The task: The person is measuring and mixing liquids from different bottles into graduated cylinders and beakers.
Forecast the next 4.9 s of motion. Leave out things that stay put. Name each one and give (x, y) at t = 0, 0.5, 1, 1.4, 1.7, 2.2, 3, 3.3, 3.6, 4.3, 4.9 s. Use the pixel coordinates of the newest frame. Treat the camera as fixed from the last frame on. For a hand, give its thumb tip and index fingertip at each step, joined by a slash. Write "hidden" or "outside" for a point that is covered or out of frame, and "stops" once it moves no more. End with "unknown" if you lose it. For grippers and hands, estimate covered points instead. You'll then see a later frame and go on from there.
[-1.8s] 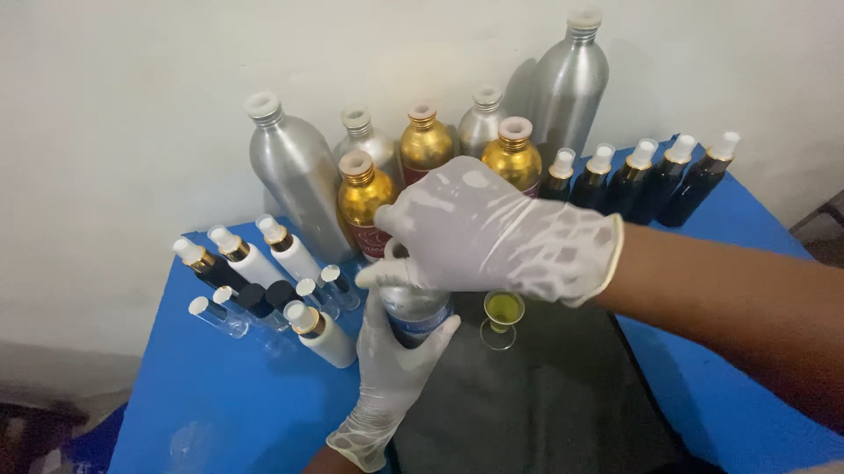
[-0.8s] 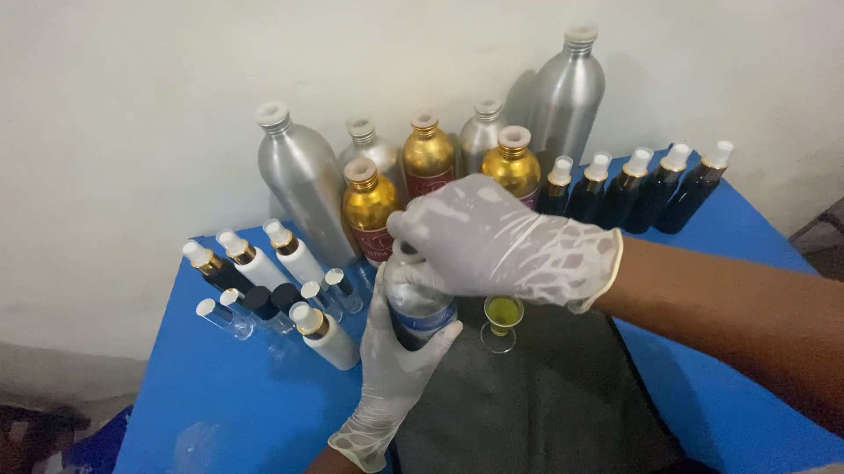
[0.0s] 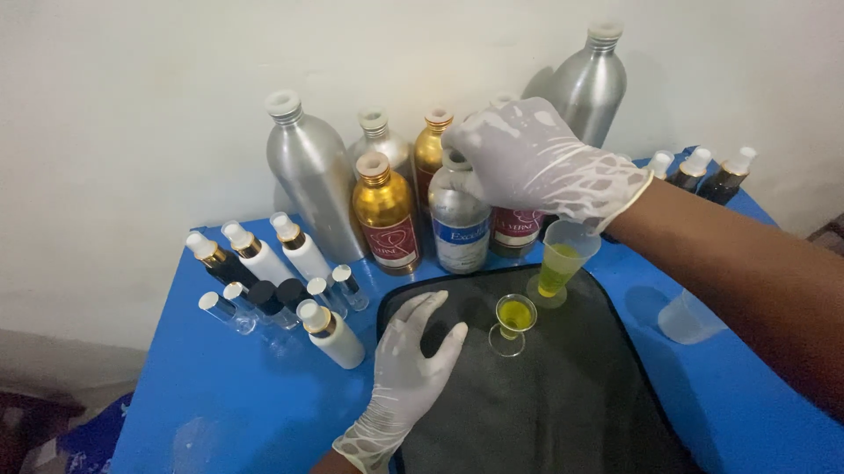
small stemmed measuring glass: (512, 324) (512, 324) (512, 324) (512, 324) (513, 317) (486, 306) (427, 296) stops
clear plastic beaker: (688, 320) (688, 320) (688, 320) (688, 320) (688, 320) (688, 320) (688, 320) (684, 324) (586, 357) (496, 320) (497, 313)
left hand: (461, 329)/(440, 293) (461, 329)/(443, 300) (464, 353)/(452, 300) (497, 355)/(471, 306) (523, 341)/(494, 309) (500, 322)/(481, 308) (444, 309)/(424, 299) stops
right hand: (455, 183)/(467, 153) (446, 171)/(459, 148) (486, 369)/(495, 352) (515, 425)/(513, 408) (517, 420)/(512, 401) (514, 421)/(507, 398) (656, 345)/(679, 271) (680, 342)/(699, 291) (601, 378)/(595, 312) (498, 341)/(485, 296) (573, 323)/(588, 270)

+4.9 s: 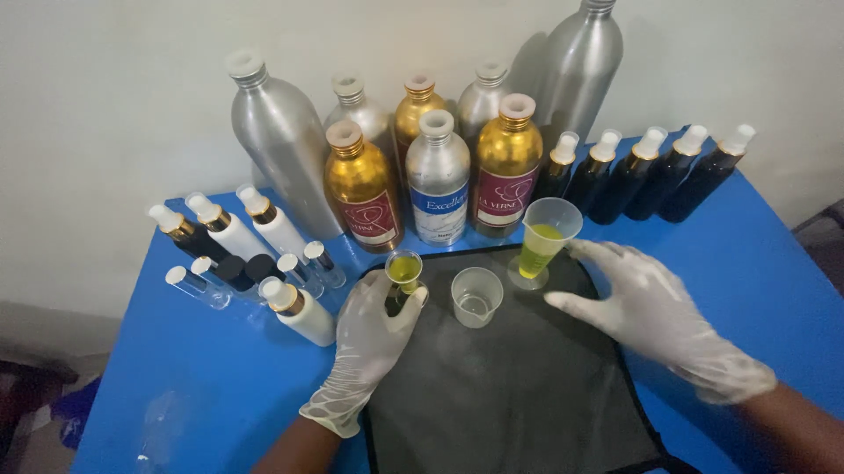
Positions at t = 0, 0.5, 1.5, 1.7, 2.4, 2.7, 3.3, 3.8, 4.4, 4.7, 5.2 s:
right hand: (552, 306)/(571, 251) (518, 273)/(535, 248) (523, 275)/(537, 244) (523, 277)/(534, 243) (528, 277)/(546, 235) (528, 276)/(545, 238) (537, 271)/(556, 226) (545, 267)/(565, 221) (552, 269)/(568, 215) (556, 270)/(569, 221) (554, 271)/(572, 221)

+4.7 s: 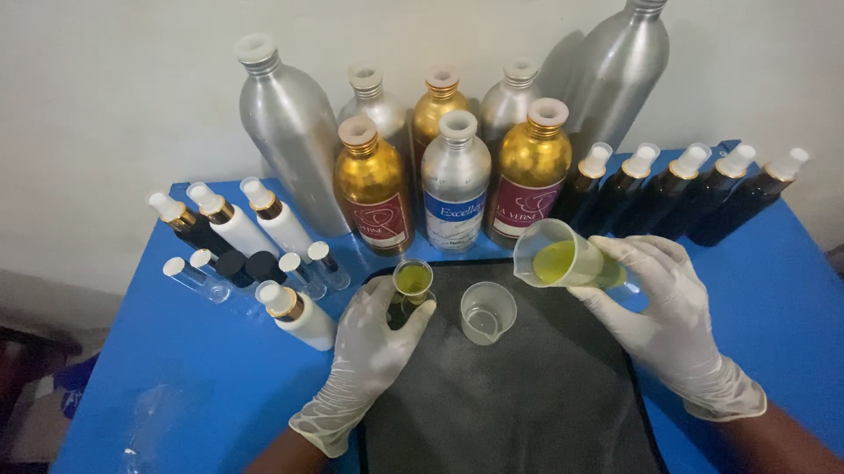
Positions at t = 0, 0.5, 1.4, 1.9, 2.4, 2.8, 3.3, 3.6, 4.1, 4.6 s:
left hand: (430, 306)/(412, 291) (428, 306)/(413, 290) (430, 305)/(409, 283) (430, 304)/(411, 282) (429, 304)/(410, 283) (429, 304)/(411, 283) (432, 309)/(416, 286) (432, 312)/(420, 284) (434, 315)/(414, 269) (435, 321)/(415, 283)

